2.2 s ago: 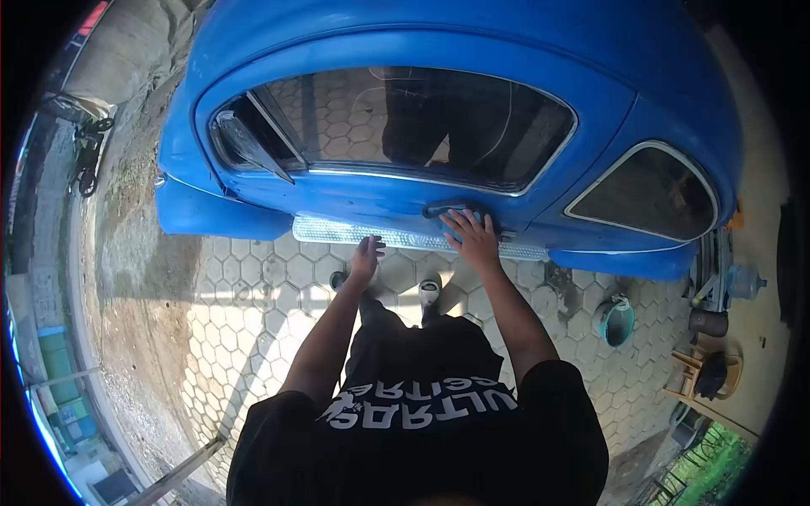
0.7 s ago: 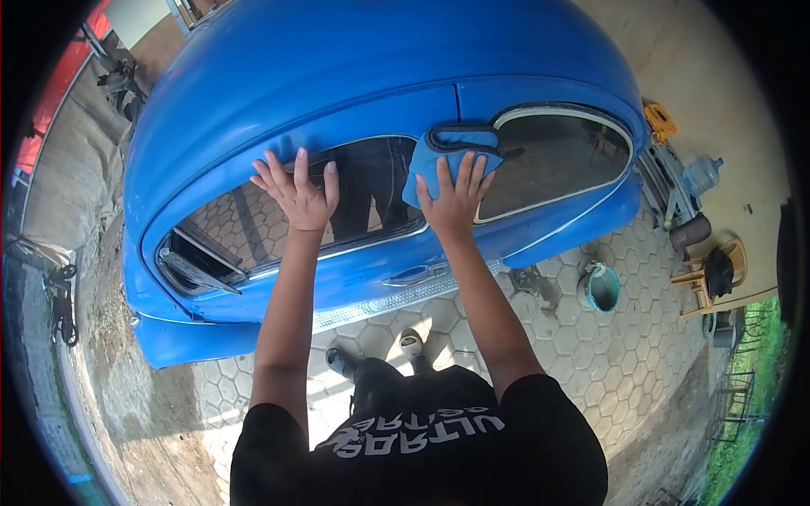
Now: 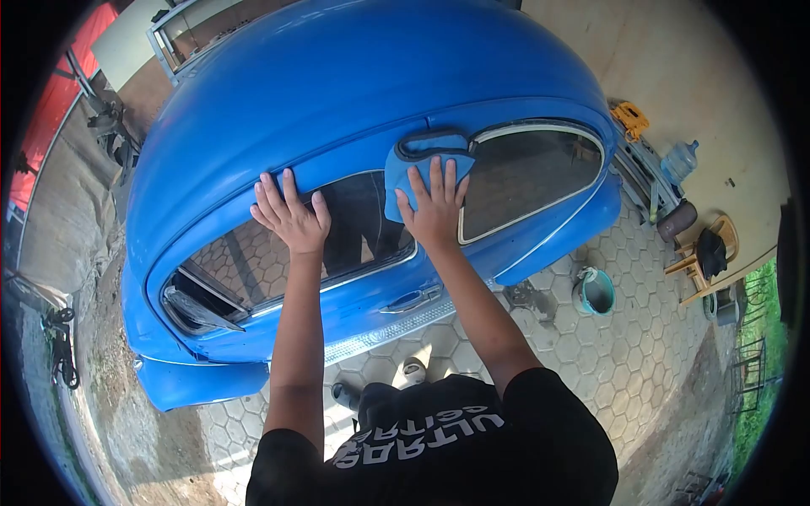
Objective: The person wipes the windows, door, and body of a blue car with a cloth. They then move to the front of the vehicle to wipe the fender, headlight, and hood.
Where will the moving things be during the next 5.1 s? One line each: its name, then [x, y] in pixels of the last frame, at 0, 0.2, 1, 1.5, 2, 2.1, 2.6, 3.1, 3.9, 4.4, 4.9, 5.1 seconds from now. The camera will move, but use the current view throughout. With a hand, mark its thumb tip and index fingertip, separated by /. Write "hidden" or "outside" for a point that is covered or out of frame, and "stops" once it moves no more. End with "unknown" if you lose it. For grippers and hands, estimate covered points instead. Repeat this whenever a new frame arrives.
blue microfiber cloth with dark trim: [427, 168] [442, 219] [436, 218] [375, 219] [327, 228] [369, 201] [299, 226] [251, 264] [256, 294] [282, 316] [375, 379] [431, 366]
left hand: [315, 191]/[282, 169] [316, 189]/[284, 169] [322, 188]/[284, 168] [325, 213]/[292, 181] [278, 298]/[260, 275] [274, 303]/[256, 281] [260, 318]/[247, 291] [259, 334]/[243, 305] [274, 380]/[268, 365] [271, 372]/[282, 362] [364, 380]/[350, 347] [387, 379]/[378, 354]
right hand: [396, 193]/[406, 164] [415, 235]/[433, 209] [406, 231]/[436, 211] [361, 244]/[349, 216] [325, 242]/[320, 215] [329, 210]/[349, 183] [275, 235]/[285, 207] [265, 270]/[244, 257] [265, 299]/[240, 304] [294, 334]/[281, 323] [376, 356]/[364, 365] [451, 350]/[432, 355]

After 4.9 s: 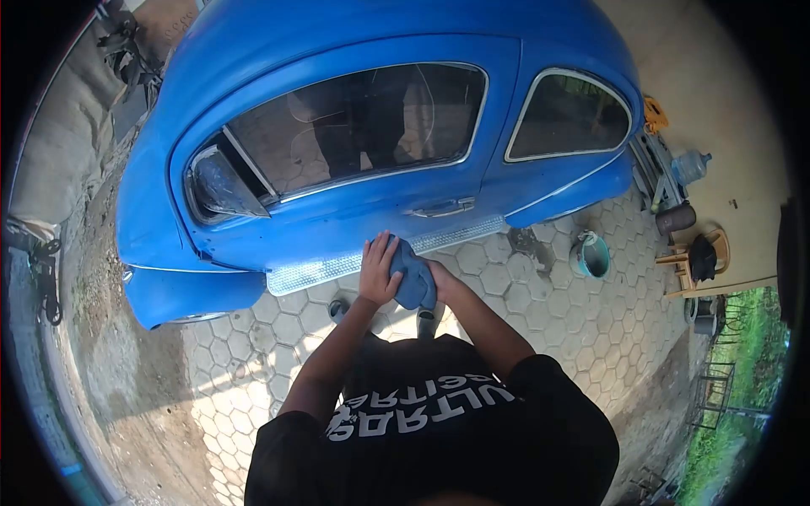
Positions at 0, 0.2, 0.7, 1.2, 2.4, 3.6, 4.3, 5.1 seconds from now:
blue microfiber cloth with dark trim: [410, 275] [463, 271] [558, 301] [517, 183] [544, 195] [537, 207] [499, 220] [523, 201]
left hand: [404, 270]/[394, 234] [417, 279]/[412, 252] [453, 271]/[451, 256] [482, 182]/[481, 160] [591, 164]/[599, 161] [555, 183]/[562, 178] [556, 183]/[563, 179] [478, 182]/[491, 177]
right hand: [411, 253]/[396, 262] [485, 256]/[465, 260] [579, 307]/[564, 282] [501, 187]/[517, 182] [544, 190]/[547, 190] [538, 199]/[541, 203] [506, 212]/[502, 215] [520, 195]/[522, 193]

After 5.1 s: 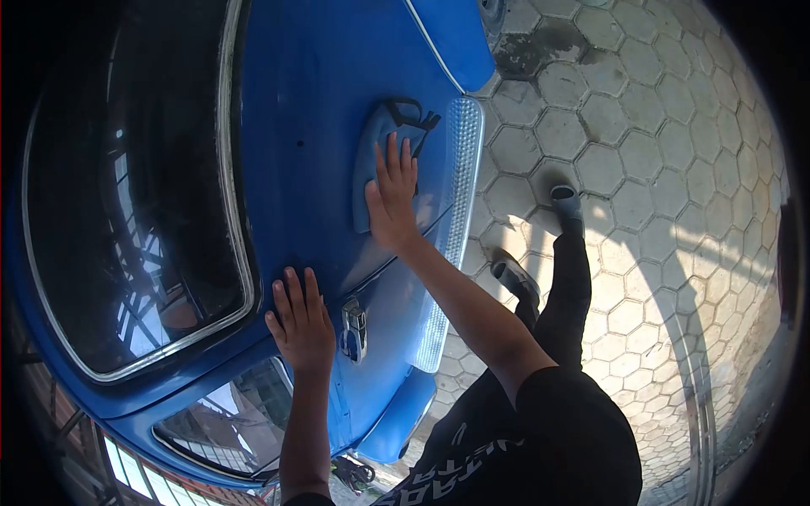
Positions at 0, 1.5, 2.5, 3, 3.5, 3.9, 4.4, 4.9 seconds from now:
blue microfiber cloth with dark trim: [390, 158] [310, 25] hidden hidden outside hidden outside [767, 240]
left hand: [315, 298]/[306, 270] [334, 149]/[286, 126] [348, 182]/[304, 156] outside outside outside [627, 12]/[603, 21] [725, 371]/[705, 259]
right hand: [364, 181]/[374, 143] [307, 66]/[278, 41] unknown

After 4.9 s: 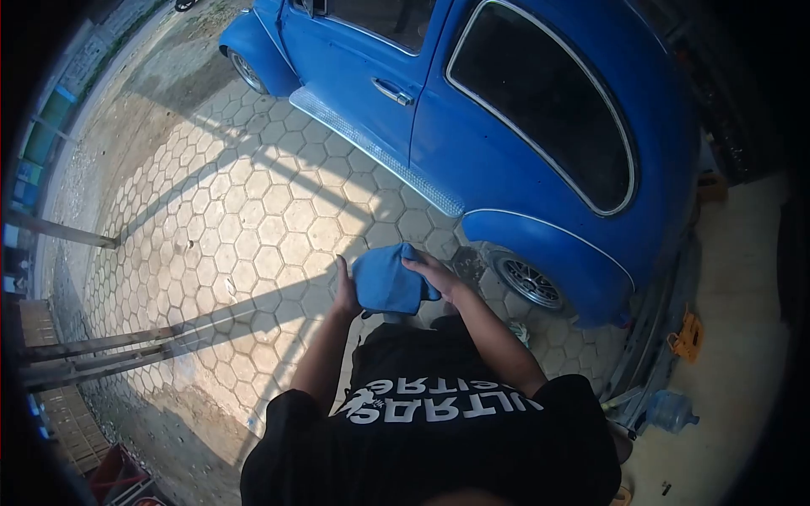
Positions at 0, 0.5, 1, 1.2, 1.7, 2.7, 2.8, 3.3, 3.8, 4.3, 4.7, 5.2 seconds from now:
blue microfiber cloth with dark trim: [392, 278] [401, 242] [385, 171] [374, 157] [378, 151] [364, 97] [369, 100] [355, 84] [353, 67] [373, 71] [406, 97] [351, 86]
left hand: [336, 257]/[376, 260] [395, 244]/[406, 239] [383, 167]/[388, 175] [368, 151]/[375, 157] [371, 140]/[380, 148] [368, 93]/[362, 90] [378, 95]/[369, 91] [363, 78]/[349, 77] [362, 64]/[352, 64] [386, 72]/[381, 57] [417, 99]/[413, 82] [351, 80]/[341, 83]
right hand: [403, 261]/[398, 253] [400, 212]/[407, 205] [391, 112]/[393, 112] [382, 76]/[382, 73] [362, 63]/[358, 53] [353, 59]/[356, 53] [352, 59]/[355, 52] [364, 50]/[357, 45] [358, 51]/[357, 38] [361, 43]/[362, 29] [361, 47]/[364, 28] [356, 56]/[357, 40]

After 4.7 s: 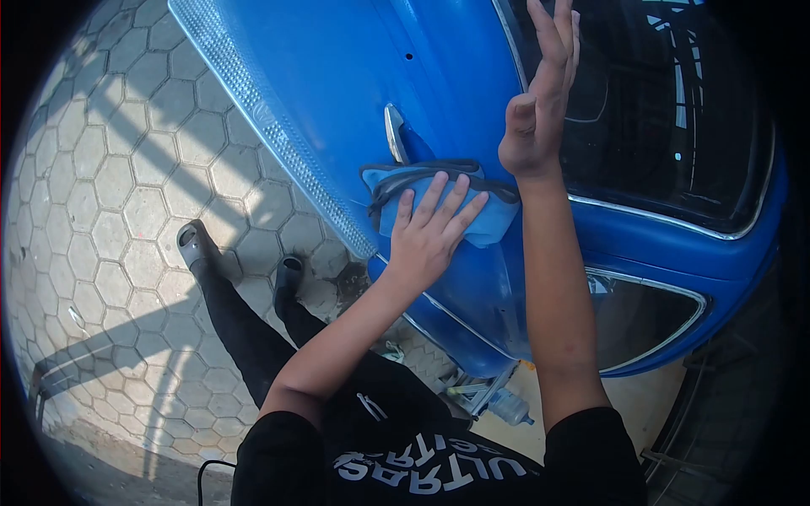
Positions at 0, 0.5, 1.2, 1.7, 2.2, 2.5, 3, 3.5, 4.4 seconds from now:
blue microfiber cloth with dark trim: [440, 202] [306, 66] [282, 45] outside [247, 7] [267, 42] [264, 85] [306, 154] [300, 139]
left hand: [458, 223]/[481, 192] [316, 51]/[283, 37] [308, 38]/[277, 27] outside outside [287, 27]/[264, 31] [256, 68]/[254, 79] [297, 140]/[297, 149] [278, 119]/[289, 136]
right hand: [515, 106]/[538, 1] [460, 110]/[474, 3] outside outside outside outside outside outside outside

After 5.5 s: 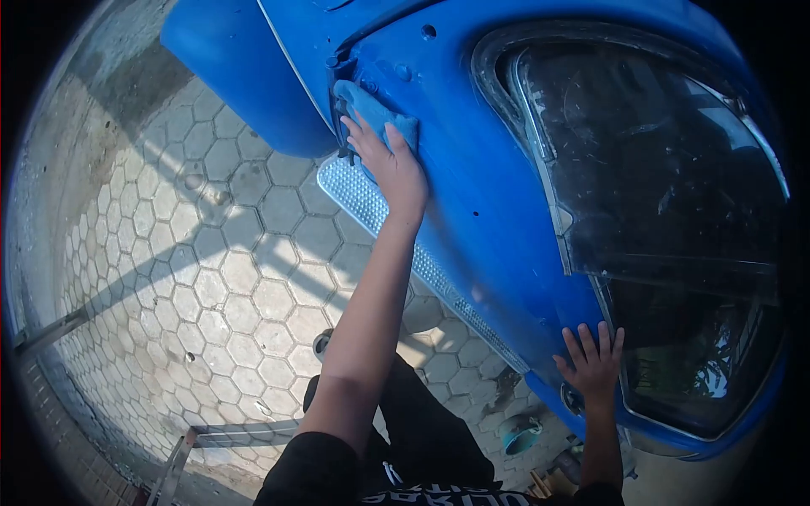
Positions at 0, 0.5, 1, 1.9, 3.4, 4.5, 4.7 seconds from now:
blue microfiber cloth with dark trim: [375, 123] [393, 112] [365, 151] [372, 87] [558, 357] [542, 380] [504, 344]
left hand: [395, 125]/[354, 110] [435, 129]/[400, 85] [350, 165]/[363, 122] [265, 65]/[270, 68] [519, 342]/[524, 338] [545, 355]/[576, 368] [545, 351]/[576, 369]
right hand: [558, 354]/[565, 330] [449, 343]/[456, 319] [366, 199]/[372, 175] [348, 105]/[353, 63] [567, 351]/[562, 372] [546, 376]/[547, 382] [514, 355]/[503, 343]

